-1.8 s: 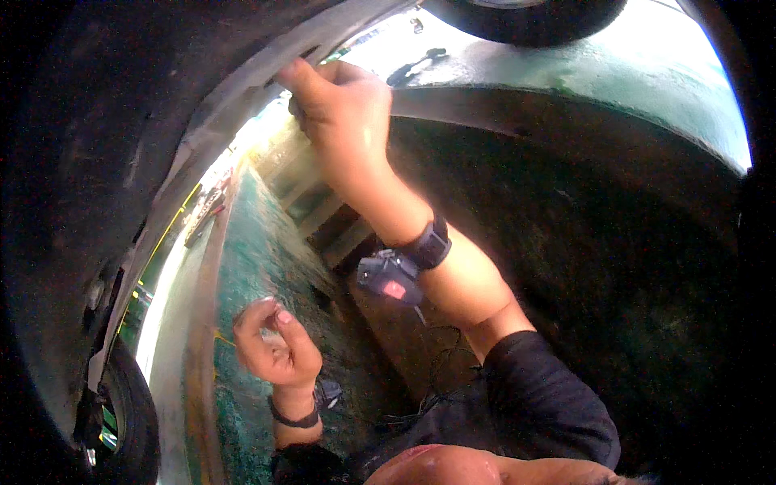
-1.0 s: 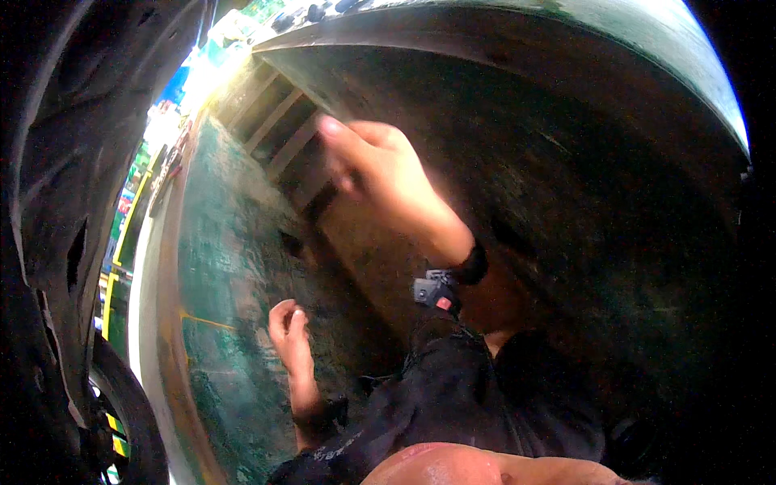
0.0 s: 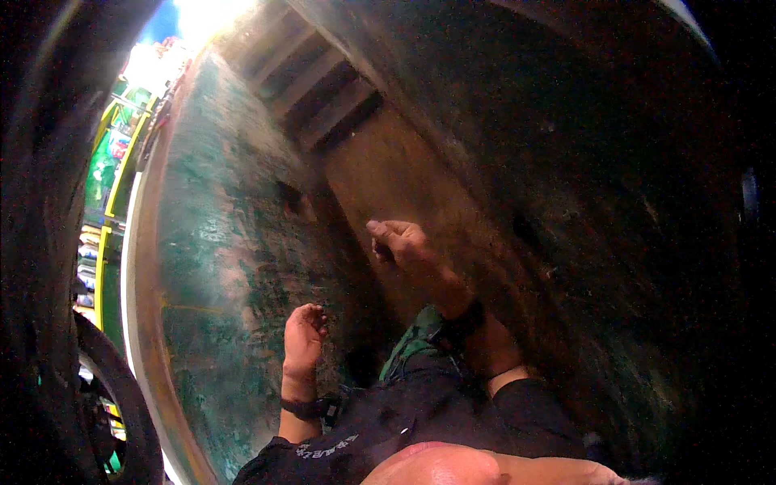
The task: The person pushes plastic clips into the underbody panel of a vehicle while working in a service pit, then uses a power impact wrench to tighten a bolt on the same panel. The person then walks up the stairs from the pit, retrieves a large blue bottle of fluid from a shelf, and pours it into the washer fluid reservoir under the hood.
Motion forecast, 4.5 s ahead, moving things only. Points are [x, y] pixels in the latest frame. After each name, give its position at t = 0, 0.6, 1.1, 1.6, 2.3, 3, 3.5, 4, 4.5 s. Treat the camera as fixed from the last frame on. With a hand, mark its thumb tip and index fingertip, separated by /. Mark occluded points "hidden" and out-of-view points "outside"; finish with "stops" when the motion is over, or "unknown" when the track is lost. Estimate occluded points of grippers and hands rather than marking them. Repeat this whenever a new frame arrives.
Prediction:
left hand: [306, 307]/[312, 307] [294, 233]/[300, 230] [287, 157]/[289, 156] [305, 92]/[308, 90] outside outside outside outside outside
right hand: [371, 222]/[379, 246] [343, 176]/[341, 185] [328, 109]/[326, 114] [319, 39]/[322, 43] [310, 18]/[315, 20] outside outside outside outside

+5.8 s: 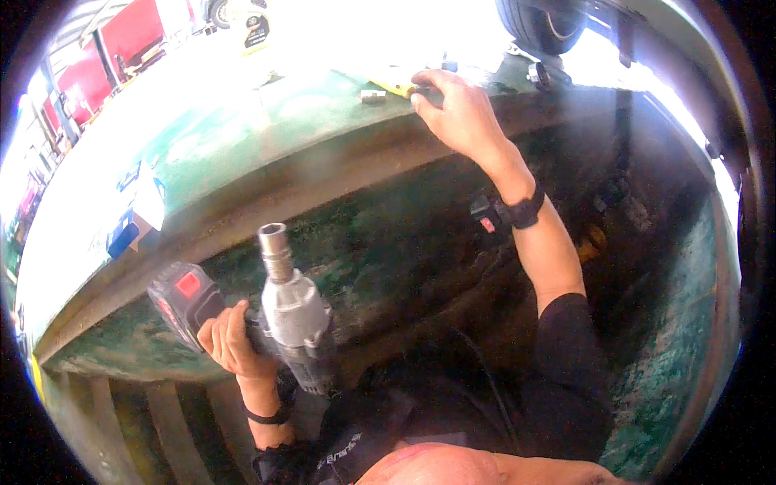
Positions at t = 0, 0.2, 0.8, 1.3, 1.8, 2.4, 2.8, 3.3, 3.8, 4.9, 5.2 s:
grey cordless impact wrench: [264, 325] [251, 338] [273, 354] [250, 387] [251, 386] [285, 338] [422, 318] [451, 364] [441, 340] [345, 334] [355, 322]
blue and white cardboard box: [136, 221] [136, 221] [136, 221] [142, 213] [179, 103] [174, 132] stops
steel socket: [372, 96] [365, 97] hidden hidden hidden hidden hidden hidden hidden [299, 108] [299, 108]
stepped chrome socket: [275, 249] [246, 262] [282, 265] [202, 310] [218, 310] [331, 265] hidden hidden hidden [250, 130] [250, 130]
left hand: [259, 312]/[240, 301] [251, 323]/[229, 315] [267, 349]/[244, 331] [252, 371]/[241, 375] [258, 375]/[247, 373] [319, 335]/[317, 324] [428, 346]/[436, 340] [433, 386]/[443, 385] [438, 366]/[449, 363] [355, 356]/[358, 339] [366, 348]/[370, 332]
right hand: [414, 98]/[416, 80] [369, 99]/[371, 88] [292, 112]/[290, 106] [158, 217]/[135, 176] [190, 82]/[190, 90] [320, 276]/[318, 261] [539, 329]/[517, 332] unknown

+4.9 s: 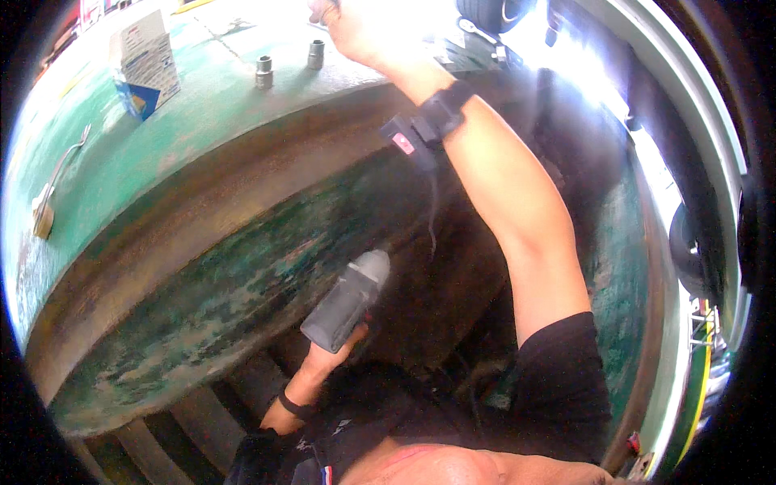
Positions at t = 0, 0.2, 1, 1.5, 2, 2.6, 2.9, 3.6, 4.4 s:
grey cordless impact wrench: [346, 306] [350, 291] [459, 300] [472, 292] [456, 293] [460, 291] [479, 291] [455, 305] [451, 302]
small chrome socket with dark adapter: hidden hidden [552, 288] hidden hidden [571, 303] [577, 304] [564, 315] [557, 312]
left hand: [364, 324]/[363, 306] [369, 314]/[369, 297] [460, 320]/[475, 310] [469, 326]/[487, 311] [451, 313]/[467, 301] [462, 314]/[474, 299] [473, 327]/[494, 306] [447, 333]/[461, 319] [444, 330]/[459, 308]
right hand: [314, 5]/[324, 8] [428, 96]/[426, 104] [558, 277]/[550, 286] [558, 292]/[550, 292] [562, 280]/[546, 296] [579, 299]/[560, 296] [592, 302]/[572, 294] [586, 305]/[561, 315] [573, 308]/[554, 309]

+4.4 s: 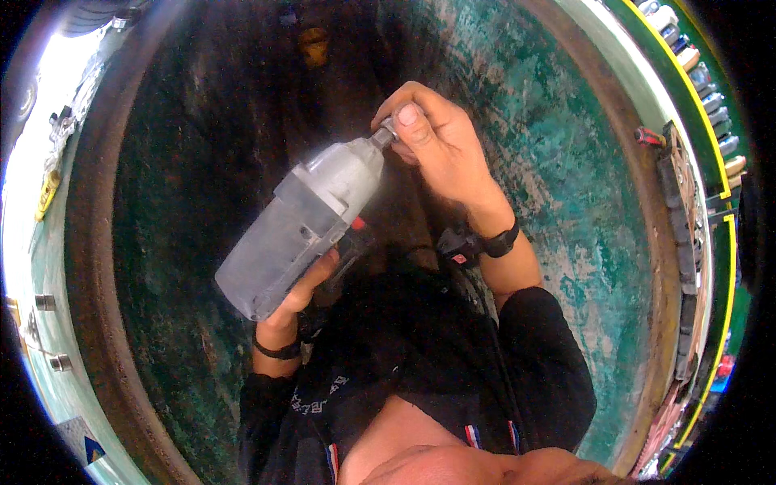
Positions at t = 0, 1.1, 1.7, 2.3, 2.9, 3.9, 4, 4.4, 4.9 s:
grey cordless impact wrench: [304, 228] [311, 235] [317, 239] [306, 207] [429, 105] outside outside outside outside
small chrome socket with dark adapter: [393, 125] [410, 131] [414, 148] [358, 84] [376, 26] outside outside hidden hidden
left hand: [330, 253]/[317, 221] [335, 263]/[327, 222] [341, 258]/[330, 220] [342, 229]/[336, 205] [370, 45]/[364, 35] outside outside outside outside
right hand: [397, 110]/[384, 128] [412, 132]/[387, 130] [418, 135]/[395, 146] [395, 186]/[374, 115] [399, 128]/[397, 110] outside outside outside outside

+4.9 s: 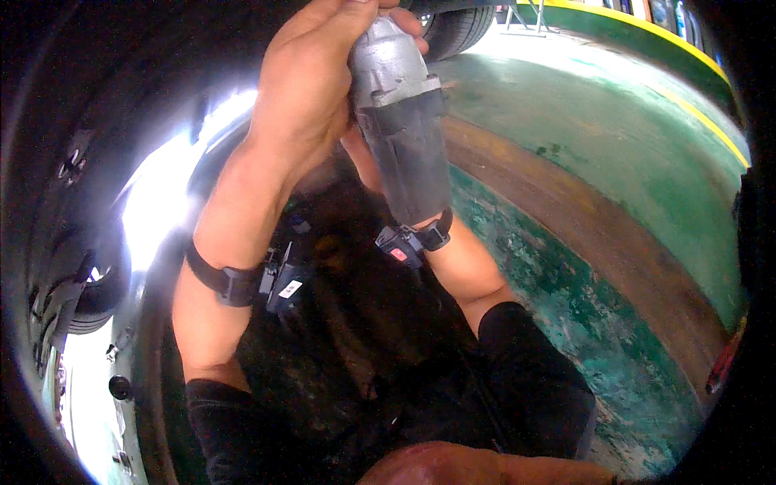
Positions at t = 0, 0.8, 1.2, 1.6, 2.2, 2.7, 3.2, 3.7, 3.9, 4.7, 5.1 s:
grey cordless impact wrench: [398, 119] [387, 132] [287, 191] [262, 200] [264, 184] [254, 235] [149, 315] [139, 316] [135, 312] [125, 360] [105, 373]
small chrome socket with dark adapter: hidden [333, 10] [194, 92] [164, 94] [183, 66] [157, 151] [56, 251] [63, 241] [58, 259] [51, 319] [40, 335]
left hand: outside/[395, 0] [350, 10]/[376, 18] [196, 98]/[245, 83] [160, 107]/[212, 85] [160, 77]/[219, 61] [143, 169]/[196, 157] [57, 275]/[82, 254] [47, 270]/[75, 247] [44, 264]/[75, 245] [53, 341]/[67, 320] [40, 349]/[50, 332]
right hand: [337, 116]/[375, 52] [343, 120]/[351, 78] [294, 170]/[281, 139] [271, 174]/[254, 153] [249, 180]/[257, 142] [269, 199]/[251, 182] [160, 276]/[139, 261] [152, 272]/[137, 259] [147, 268]/[134, 259] [130, 333]/[113, 321] [106, 347]/[91, 337]

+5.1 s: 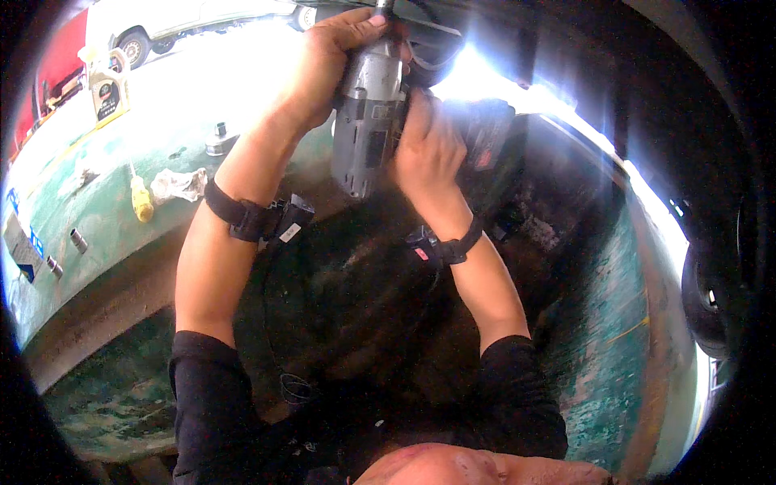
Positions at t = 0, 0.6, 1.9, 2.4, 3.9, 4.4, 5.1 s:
grey cordless impact wrench: [388, 119] [393, 114] [604, 369] [685, 392] [696, 387] [664, 369] [673, 341]
small chrome socket with dark adapter: [384, 7] hidden [673, 317] hidden hidden hidden [720, 326]
left hand: [380, 12]/[405, 28] [386, 18]/[404, 22] [602, 337]/[618, 300] [668, 351]/[679, 299] [618, 366]/[629, 326] [572, 350]/[574, 326] [522, 268]/[521, 255]
right hand: [412, 111]/[418, 89] [415, 105]/[423, 95] [604, 364]/[615, 346] [697, 398]/[708, 384] unknown

